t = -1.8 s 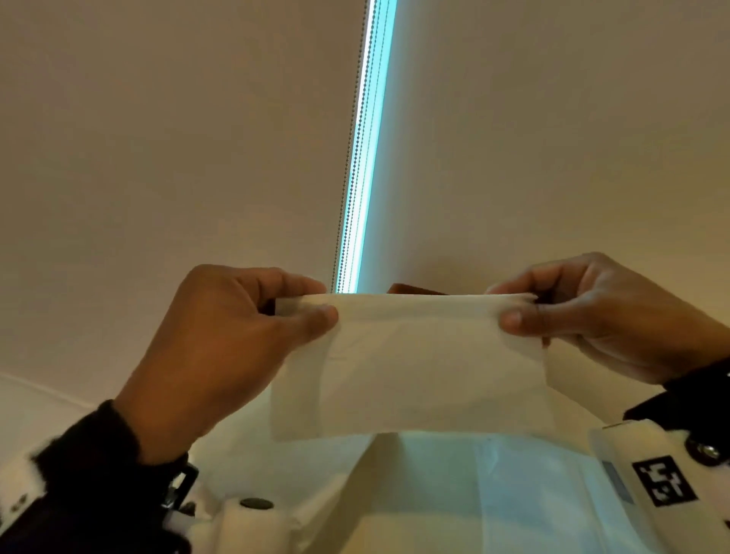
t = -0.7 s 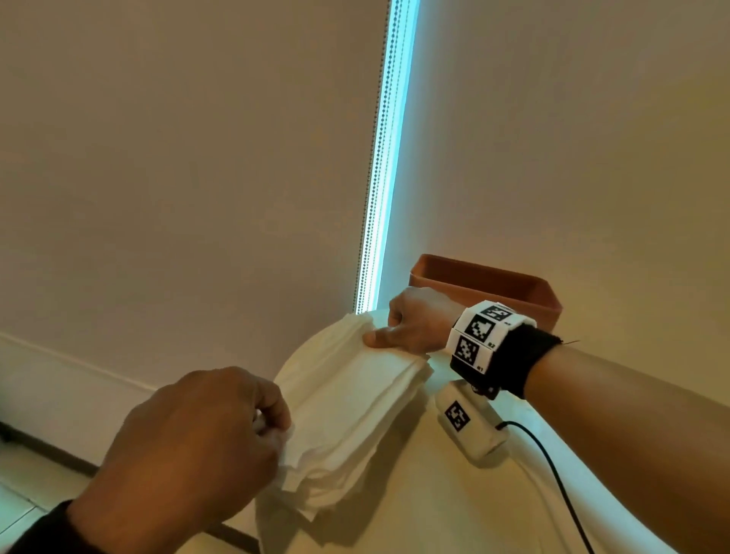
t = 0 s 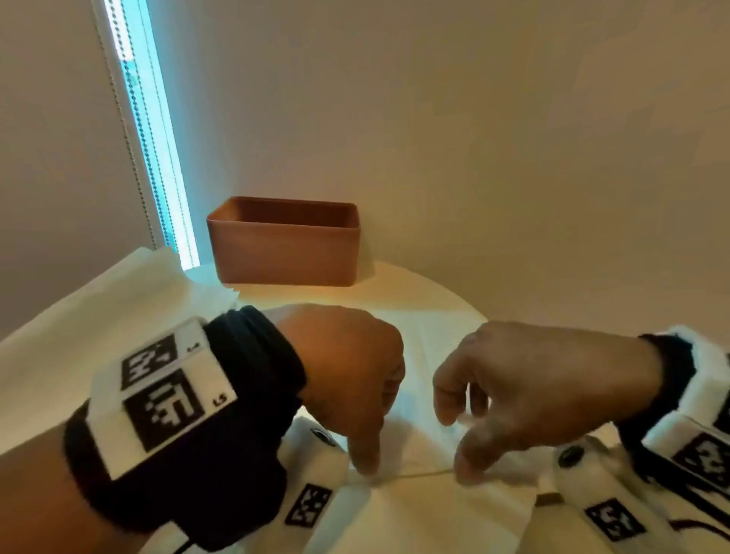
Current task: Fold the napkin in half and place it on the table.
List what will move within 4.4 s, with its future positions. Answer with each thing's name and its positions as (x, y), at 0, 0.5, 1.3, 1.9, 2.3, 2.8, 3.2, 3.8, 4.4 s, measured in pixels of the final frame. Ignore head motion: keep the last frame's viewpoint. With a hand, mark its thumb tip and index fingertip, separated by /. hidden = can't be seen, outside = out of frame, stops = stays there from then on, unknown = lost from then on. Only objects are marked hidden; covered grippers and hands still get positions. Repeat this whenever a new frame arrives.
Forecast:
white paper napkin: (420, 411) (417, 408) (400, 237) (319, 181) (153, 326) outside (110, 353) (113, 359) (89, 331)
left hand: (393, 456)/(396, 401) (392, 404)/(387, 403) (323, 192)/(294, 123) (264, 170)/(284, 186) (49, 284)/(89, 284) outside (5, 386)/(3, 370) (16, 395)/outside (420, 402)/(424, 347)
right hand: (442, 470)/(432, 418) (441, 422)/(443, 430) (418, 209)/(413, 207) (314, 26)/(299, 14) (200, 228)/(122, 178) (99, 158)/(61, 168) (152, 263)/(169, 271) (175, 266)/(212, 273) (406, 320)/(410, 311)

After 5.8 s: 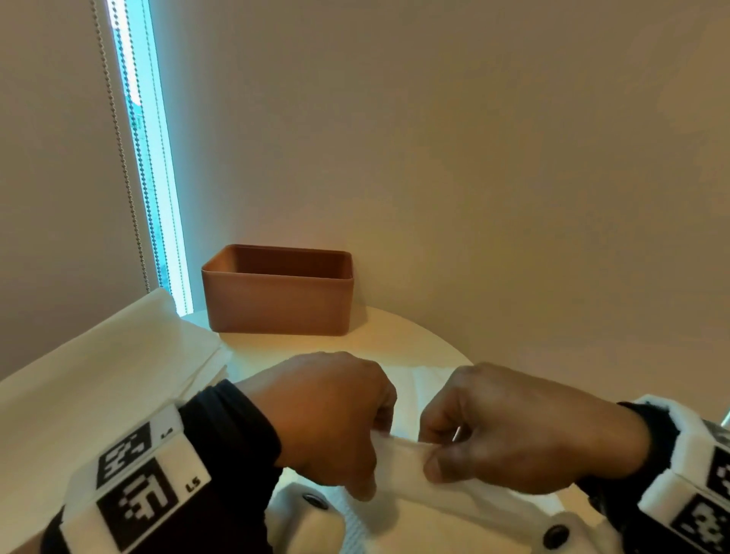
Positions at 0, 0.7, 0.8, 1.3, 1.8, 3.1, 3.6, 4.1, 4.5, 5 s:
white paper napkin: (416, 463) (413, 332) (399, 307) (268, 321) (65, 302) (81, 400) stops
white paper napkin: hidden (331, 448) (331, 448) (331, 448) (331, 448) (331, 448) (331, 448) (431, 514) (408, 482) (463, 326)
left hand: (382, 481)/(393, 432) (397, 329)/(353, 200) (429, 331)/(377, 221) (312, 304)/(338, 325) outside (32, 458)/outside (405, 549)/(424, 464) (391, 486)/(374, 492) (381, 433)/(377, 445) (425, 309)/(399, 272)
right hand: (416, 461)/(421, 461) (411, 282)/(387, 276) (398, 240)/(376, 235) (345, 320)/(228, 227) (168, 185)/(159, 196) (198, 279)/(242, 295) (424, 538)/(401, 476) (448, 514)/(444, 522) (426, 493)/(421, 486) (430, 267)/(409, 254)

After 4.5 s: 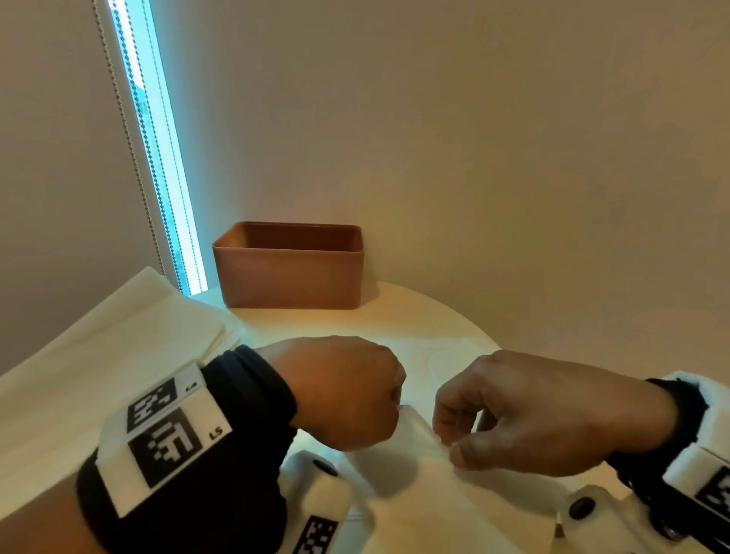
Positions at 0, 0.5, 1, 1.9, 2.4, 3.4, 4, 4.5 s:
white paper napkin: (420, 440) (476, 286) (368, 240) (51, 286) (63, 376) (91, 376) stops
white paper napkin: hidden (425, 416) (425, 416) (425, 416) (425, 416) (425, 416) (425, 416) (415, 450)
left hand: (393, 397)/(390, 409) (435, 269)/(408, 233) (373, 197)/(391, 209) outside outside (64, 415)/(37, 378) (395, 501)/(388, 457) (381, 418)/(369, 430)
right hand: (438, 453)/(434, 447) (441, 230)/(419, 216) (306, 82)/(291, 62) (156, 105)/(141, 150) (121, 271)/(117, 271) (287, 249)/(308, 256) (445, 508)/(412, 449) (422, 481)/(423, 442)

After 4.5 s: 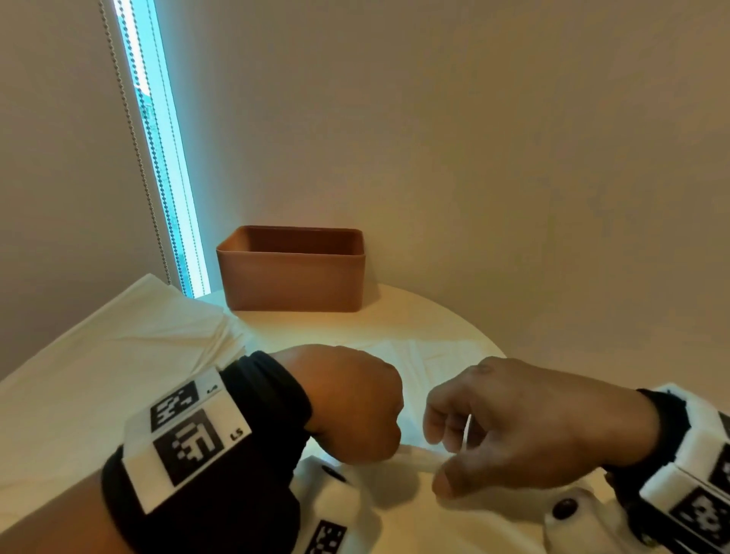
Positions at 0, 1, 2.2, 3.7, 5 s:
white paper napkin: (416, 451) (418, 441) (428, 300) (262, 296) (170, 392)
left hand: (384, 419)/(372, 430) (430, 442)/(390, 416) (329, 242)/(340, 215) (51, 342)/(31, 248) outside
right hand: (424, 480)/(425, 442) (417, 474)/(463, 425) (385, 97)/(323, 82) (153, 94)/(173, 127) (148, 304)/(180, 300)

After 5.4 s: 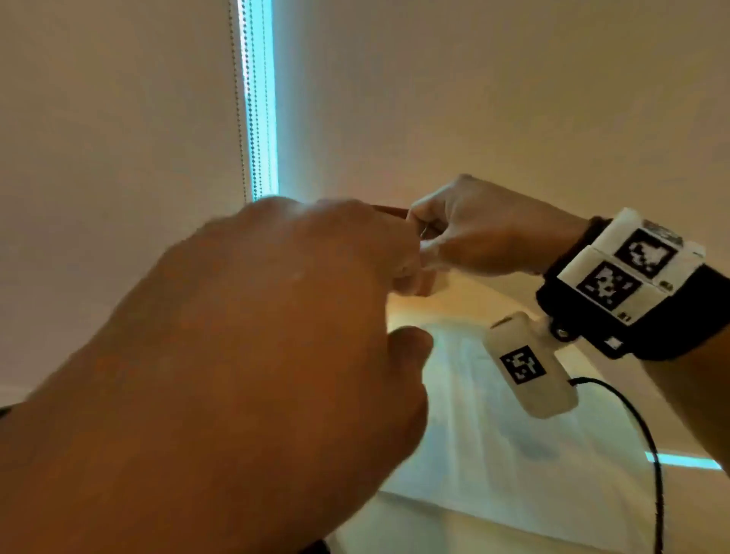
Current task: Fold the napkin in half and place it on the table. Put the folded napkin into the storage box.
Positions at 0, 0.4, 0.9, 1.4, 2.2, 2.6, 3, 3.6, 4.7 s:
white paper napkin: (231, 330) (208, 313) (208, 313) (208, 313) (208, 313) (208, 313) (208, 313) hidden hidden
white paper napkin: (502, 440) (502, 440) (515, 420) (545, 259) (523, 166) (440, 220) (265, 253) (218, 342) hidden
stack of folded white napkins: (190, 386) (190, 386) (190, 386) (190, 386) (190, 386) (190, 386) (190, 386) (190, 386) (220, 370)
left hand: (395, 364)/(403, 316) (474, 484)/(462, 429) (481, 416)/(471, 401) (433, 182)/(426, 172) (410, 146)/(422, 133) (253, 193)/(308, 194) (95, 224)/(102, 170) (133, 370)/(105, 310) (202, 421)/(172, 385)
right hand: (391, 254)/(405, 258) (512, 533)/(486, 451) (550, 386)/(559, 402) (557, 211)/(570, 218) (728, 151)/(595, 150) (574, 138)/(538, 150) (358, 195)/(331, 164) (268, 293)/(254, 273) (266, 342)/(277, 327)

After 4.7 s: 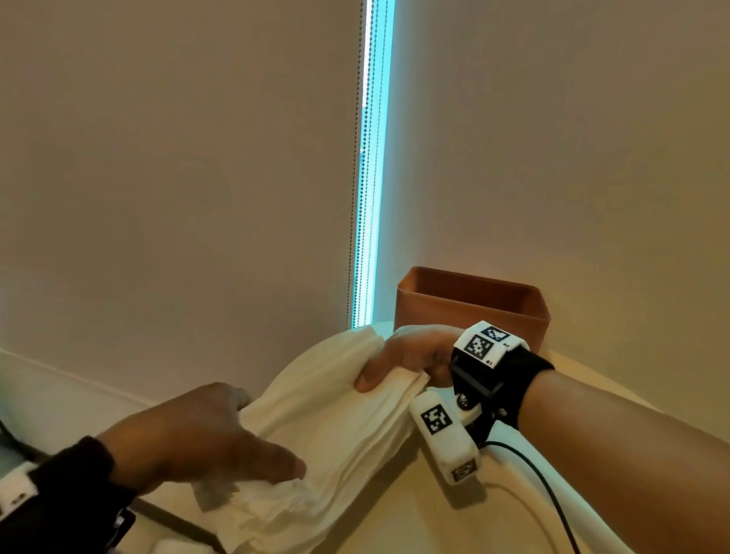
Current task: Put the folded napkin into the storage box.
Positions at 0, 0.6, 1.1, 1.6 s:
stack of folded white napkins: (325, 434) (500, 453) (547, 439) (522, 449)
left hand: (305, 479)/(279, 436) (417, 447)/(423, 406) (448, 441)/(460, 394) (434, 410)/(421, 411)
right hand: (360, 408)/(366, 390) (568, 455)/(528, 399) (622, 461)/(585, 432) (584, 460)/(614, 461)

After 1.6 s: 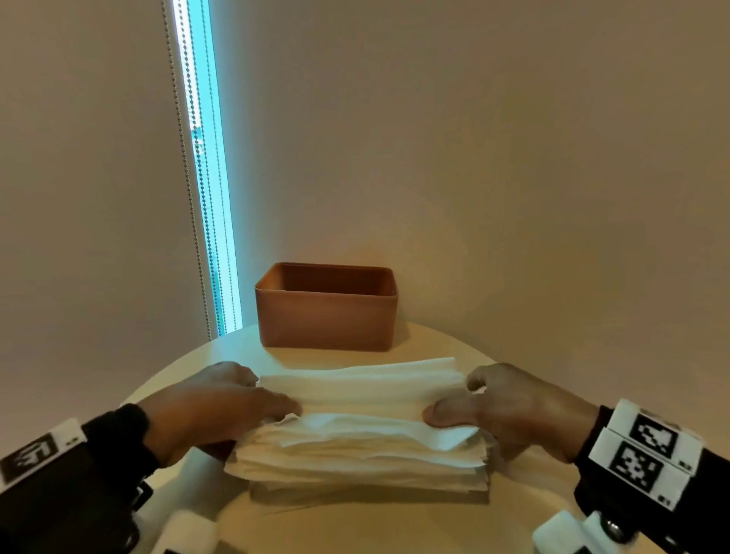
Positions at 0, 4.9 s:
stack of folded white napkins: (363, 425) (332, 280)
left hand: (292, 409)/(274, 414) (310, 270)/(308, 267)
right hand: (422, 415)/(449, 407) (354, 281)/(356, 280)

